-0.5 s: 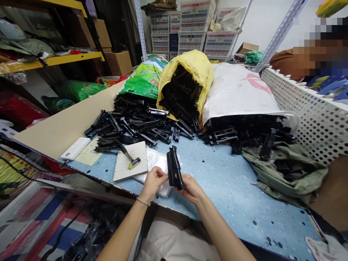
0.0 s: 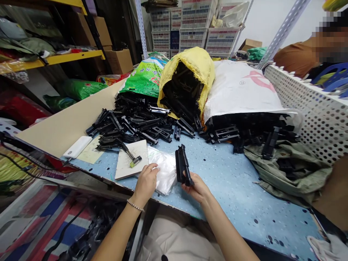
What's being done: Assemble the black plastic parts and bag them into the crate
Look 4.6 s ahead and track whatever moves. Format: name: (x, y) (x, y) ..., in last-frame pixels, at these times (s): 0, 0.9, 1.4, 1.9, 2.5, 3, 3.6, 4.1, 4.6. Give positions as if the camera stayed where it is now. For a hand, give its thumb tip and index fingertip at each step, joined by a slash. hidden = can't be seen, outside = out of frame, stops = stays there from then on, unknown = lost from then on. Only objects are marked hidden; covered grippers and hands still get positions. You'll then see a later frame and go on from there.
black plastic assembly: (183, 166) (136, 215) hidden hidden hidden hidden hidden hidden hidden
clear plastic bag: (165, 173) (135, 205) hidden hidden hidden hidden hidden hidden hidden
black plastic assembly: hidden hidden hidden (226, 145) (217, 177) (212, 169) (203, 179) (204, 191) (204, 191)
black plastic assembly: hidden hidden hidden hidden hidden hidden (215, 200) (236, 183) (221, 187)
left hand: (153, 175)/(162, 172) (143, 237)/(150, 223) unknown
right hand: (182, 172)/(182, 175) (169, 215)/(164, 207) (219, 148)/(213, 139) (222, 149)/(220, 144) (213, 166)/(213, 167) (198, 188)/(199, 182) (212, 203)/(211, 187) (257, 171)/(244, 177) (233, 170)/(228, 168)

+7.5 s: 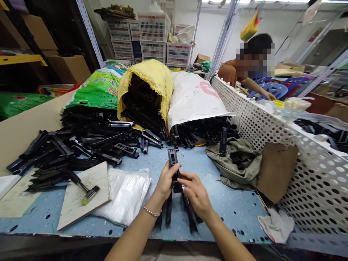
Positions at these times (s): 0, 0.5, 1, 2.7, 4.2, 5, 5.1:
black plastic assembly: hidden hidden hidden (154, 183) (161, 190) (160, 194) (161, 193)
black plastic assembly: (174, 169) (164, 179) (159, 179) hidden (186, 194) stops
left hand: (180, 163)/(180, 164) (168, 171)/(170, 171) (160, 171)/(163, 172) (157, 180)/(152, 172) (160, 177)/(162, 170) (153, 193)/(153, 184) (152, 198)/(148, 188)
right hand: (186, 186)/(180, 176) (176, 178)/(172, 180) (166, 202)/(164, 202) (168, 181)/(167, 179) (170, 210)/(170, 208) (168, 218)/(169, 191) (165, 219)/(165, 198)

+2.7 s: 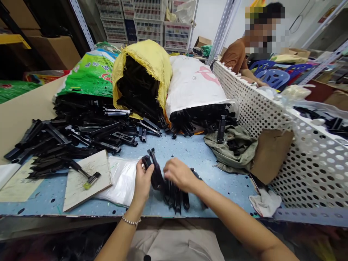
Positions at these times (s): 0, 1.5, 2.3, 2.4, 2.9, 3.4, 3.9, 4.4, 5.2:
black plastic assembly: (153, 170) (161, 175) (160, 179) (161, 178) (154, 174) (137, 171) (138, 170) (142, 189) (138, 190)
clear plastic bag: hidden hidden hidden hidden (133, 180) (128, 187) (129, 186) (125, 182) (127, 181)
left hand: (156, 166)/(151, 160) (160, 164)/(161, 157) (153, 179)/(153, 171) (152, 183)/(148, 175) (133, 182)/(132, 187) (127, 182)/(128, 182) (119, 185)/(127, 182) (109, 188)/(121, 183) (123, 206)/(135, 181)
right hand: (167, 168)/(166, 165) (169, 193)/(169, 191) (168, 200)/(168, 177) (164, 200)/(164, 183) (155, 191)/(153, 185) (141, 182)/(139, 181) (139, 183)/(138, 180) (148, 196)/(142, 201) (145, 191)/(138, 201)

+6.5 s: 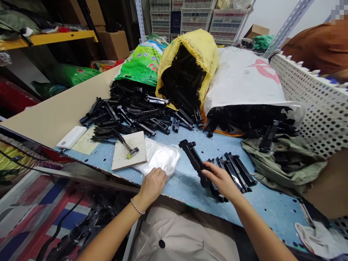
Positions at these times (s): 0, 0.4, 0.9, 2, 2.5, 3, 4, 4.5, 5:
black plastic assembly: (195, 161) (176, 166) (170, 163) (174, 171) (167, 181) hidden hidden hidden hidden
clear plastic bag: (162, 162) (160, 170) (160, 177) (167, 159) (168, 172) hidden hidden hidden hidden
black plastic assembly: (216, 181) (216, 181) (216, 181) (216, 181) (216, 181) (209, 182) (175, 162) (182, 162) (184, 161)
left hand: (166, 177)/(166, 180) (166, 170)/(164, 173) (165, 168)/(164, 172) (162, 181)/(173, 164) (166, 213)/(181, 196) unknown
right hand: (202, 172)/(199, 165) (177, 178)/(172, 177) (173, 175)/(170, 173) (180, 183)/(171, 185) (173, 195)/(167, 192) (209, 169)/(200, 170) (174, 175)/(170, 174) (179, 175)/(174, 172) (179, 173)/(174, 172)

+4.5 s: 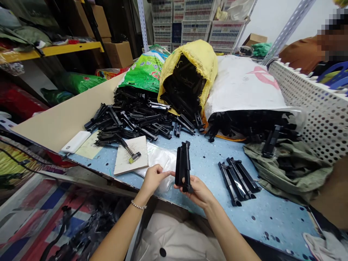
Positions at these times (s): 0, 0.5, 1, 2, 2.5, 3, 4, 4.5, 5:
black plastic assembly: (183, 167) (186, 167) (187, 159) (125, 225) hidden hidden hidden hidden hidden
clear plastic bag: (165, 178) (167, 174) (167, 169) (126, 213) hidden hidden hidden hidden hidden
black plastic assembly: (233, 183) (233, 183) (233, 183) (233, 183) (230, 183) (241, 187) (235, 200) (184, 200) hidden
clear plastic bag: hidden hidden hidden (198, 152) (198, 152) (209, 158) (223, 165) (185, 188) hidden
black plastic assembly: (246, 177) (246, 177) (246, 177) (246, 177) (246, 177) (246, 177) (246, 177) (246, 177) (240, 179)
left hand: (170, 172)/(161, 177) (170, 167)/(163, 175) (154, 172)/(162, 172) (126, 226)/(134, 213) (164, 216)/(168, 219) (212, 159)/(209, 166) (202, 171)/(210, 160) (179, 211)/(186, 196) (125, 219)/(127, 218)
right hand: (181, 180)/(175, 178) (181, 179)/(176, 178) (185, 170)/(182, 169) (210, 184)/(205, 177) (239, 194)/(240, 191) (241, 196)/(231, 191) (236, 208)/(225, 206) (212, 197)/(205, 185) (244, 185)/(242, 182)

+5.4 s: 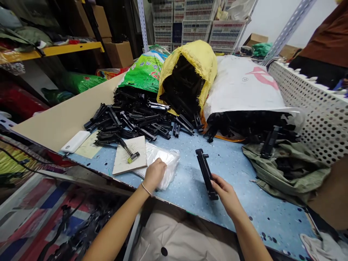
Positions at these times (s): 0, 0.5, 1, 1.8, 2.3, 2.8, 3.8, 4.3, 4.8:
black plastic assembly: (207, 174) (190, 168) (194, 170) (175, 156) (173, 157) (173, 172) hidden hidden hidden
clear plastic bag: (165, 165) (166, 168) (168, 167) (162, 172) (160, 168) (163, 163) hidden hidden hidden
black plastic part: hidden hidden hidden (176, 130) (176, 130) (176, 130) (176, 130) (176, 130) (185, 125)
left hand: (168, 168)/(168, 171) (160, 165)/(162, 168) (163, 162)/(162, 167) (164, 167)/(163, 170) (149, 163)/(155, 165) (150, 164)/(159, 156) (109, 219)/(107, 225) (140, 196)/(139, 190) (156, 183)/(158, 179)
right hand: (210, 181)/(206, 175) (191, 177)/(186, 174) (194, 178)/(190, 176) (173, 163)/(172, 162) (172, 164)/(170, 163) (178, 178)/(170, 180) (162, 191)/(160, 187) (176, 161)/(173, 157) (186, 130)/(184, 131)

